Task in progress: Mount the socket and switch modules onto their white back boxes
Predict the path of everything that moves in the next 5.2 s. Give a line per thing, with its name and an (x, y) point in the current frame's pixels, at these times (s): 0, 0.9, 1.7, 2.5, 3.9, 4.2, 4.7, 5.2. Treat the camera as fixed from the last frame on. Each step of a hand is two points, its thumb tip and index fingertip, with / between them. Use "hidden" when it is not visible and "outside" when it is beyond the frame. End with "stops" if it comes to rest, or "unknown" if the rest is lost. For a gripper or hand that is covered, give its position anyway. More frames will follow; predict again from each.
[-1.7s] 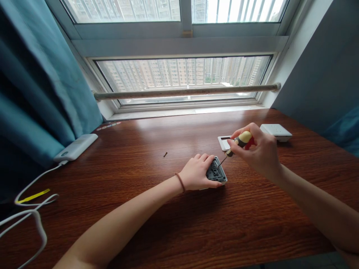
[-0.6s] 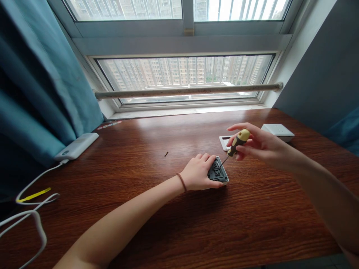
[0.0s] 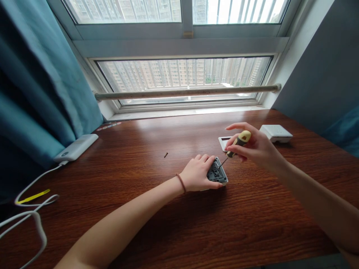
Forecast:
yellow and grey screwdriver: (234, 148) (233, 148) (232, 148) (239, 144) (219, 164) stops
small dark screw: (166, 155) (166, 155) (166, 155) (166, 155) hidden hidden (199, 169) (198, 169)
left hand: (223, 188)/(219, 160) (223, 188)/(218, 160) (223, 187)/(218, 160) (224, 189)/(217, 159) (175, 152)/(174, 153) (194, 166)/(192, 165) (200, 171)/(200, 171) (200, 171)/(201, 170)
right hand: (229, 147)/(228, 129) (236, 148)/(228, 130) (235, 150)/(234, 140) (235, 135)/(248, 130) (223, 189)/(207, 155) (223, 189)/(207, 161) (221, 191)/(209, 162) (219, 191)/(208, 161)

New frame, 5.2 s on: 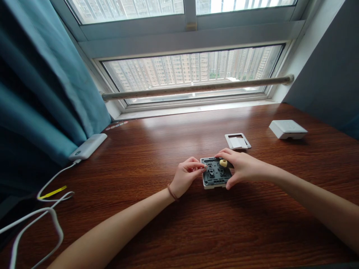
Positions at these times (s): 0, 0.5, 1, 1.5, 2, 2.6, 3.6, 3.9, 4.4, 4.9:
yellow and grey screwdriver: (225, 164) (226, 164) (238, 129) (226, 142) (225, 143) (216, 147) (219, 148) (216, 147) (219, 149) (217, 147)
left hand: (207, 169)/(208, 168) (207, 170)/(208, 169) (207, 170)/(208, 170) (207, 171)/(208, 170) (208, 171)/(208, 170) (208, 171)/(208, 170) (208, 171)/(208, 169) (208, 171)/(208, 169) (207, 173)/(208, 169) (210, 180)/(208, 158)
right hand: (228, 190)/(215, 160) (227, 186)/(216, 156) (246, 102)/(239, 125) (220, 130)/(226, 139) (219, 133)/(224, 140) (220, 147)/(216, 127) (214, 151)/(220, 134) (223, 147)/(212, 125) (216, 147)/(222, 139) (221, 142)/(223, 133)

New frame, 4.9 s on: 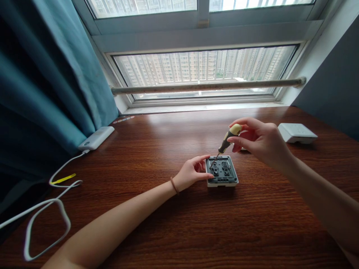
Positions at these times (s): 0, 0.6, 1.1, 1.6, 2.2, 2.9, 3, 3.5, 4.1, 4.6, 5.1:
yellow and grey screwdriver: (225, 145) (226, 146) (226, 147) (229, 151) (227, 143) (227, 146) (230, 147) (225, 145) stops
left hand: (215, 178)/(213, 156) (213, 187)/(213, 157) stops
right hand: (230, 140)/(232, 132) (233, 145)/(226, 130) (228, 144)/(224, 128) (225, 142)/(235, 142) (229, 140)/(228, 126) (227, 145)/(228, 134) (225, 143)/(234, 141) (230, 145)/(222, 125) (224, 142)/(226, 125) (225, 149)/(228, 136) (225, 144)/(225, 126)

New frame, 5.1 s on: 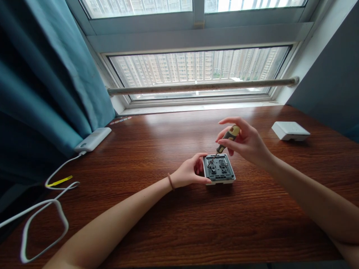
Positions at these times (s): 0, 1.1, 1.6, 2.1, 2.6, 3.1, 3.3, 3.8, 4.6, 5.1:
left hand: (212, 183)/(210, 156) (212, 183)/(210, 156) (212, 183)/(210, 156) (212, 183)/(210, 163) stops
right hand: (221, 142)/(221, 125) (225, 146)/(216, 123) (221, 138)/(234, 132) (227, 142)/(224, 129) (221, 145)/(222, 133) (219, 142)/(234, 140) (220, 138)/(227, 129) (223, 146)/(222, 126) (222, 148)/(222, 137) (223, 140)/(218, 121)

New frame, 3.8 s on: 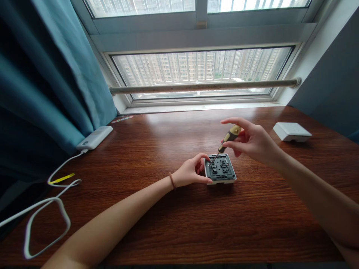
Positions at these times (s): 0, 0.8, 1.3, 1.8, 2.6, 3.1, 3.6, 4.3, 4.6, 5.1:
yellow and grey screwdriver: (225, 144) (222, 145) (223, 142) (229, 143) (225, 146) (227, 145) (234, 144) (319, 149) (297, 157) (289, 152)
left hand: (213, 183)/(210, 162) (213, 183)/(210, 162) (213, 183)/(210, 162) (213, 184)/(211, 163) (213, 183)/(211, 163) (213, 183)/(210, 163) (213, 183)/(210, 163) (212, 182)/(210, 156) stops
right hand: (225, 145)/(224, 126) (224, 147)/(224, 137) (224, 140)/(220, 121) (229, 137)/(235, 134) (230, 142)/(220, 126) (225, 142)/(234, 135) (225, 135)/(245, 137) (275, 126)/(270, 130) (268, 145)/(268, 143) (265, 146)/(267, 141)

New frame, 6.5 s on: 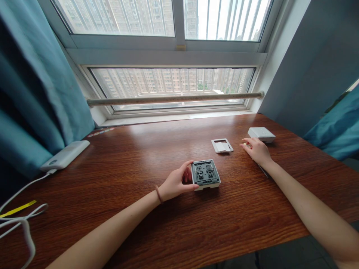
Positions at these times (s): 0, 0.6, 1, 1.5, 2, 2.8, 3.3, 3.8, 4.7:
white switch rocker cover: (222, 147) (221, 147) (221, 146) (196, 170) (197, 172) (199, 171) stops
left hand: (198, 187)/(195, 162) (198, 187)/(195, 163) (198, 187)/(194, 161) (198, 185)/(191, 160) (199, 184)/(196, 164) (201, 181)/(197, 164) (202, 182)/(197, 164) (200, 181)/(197, 163) (199, 173)/(197, 165)
right hand: (242, 145)/(243, 141) (225, 152)/(223, 150) (226, 152)/(222, 149) (204, 183)/(199, 178) (206, 184)/(201, 177) (207, 182)/(203, 176) stops

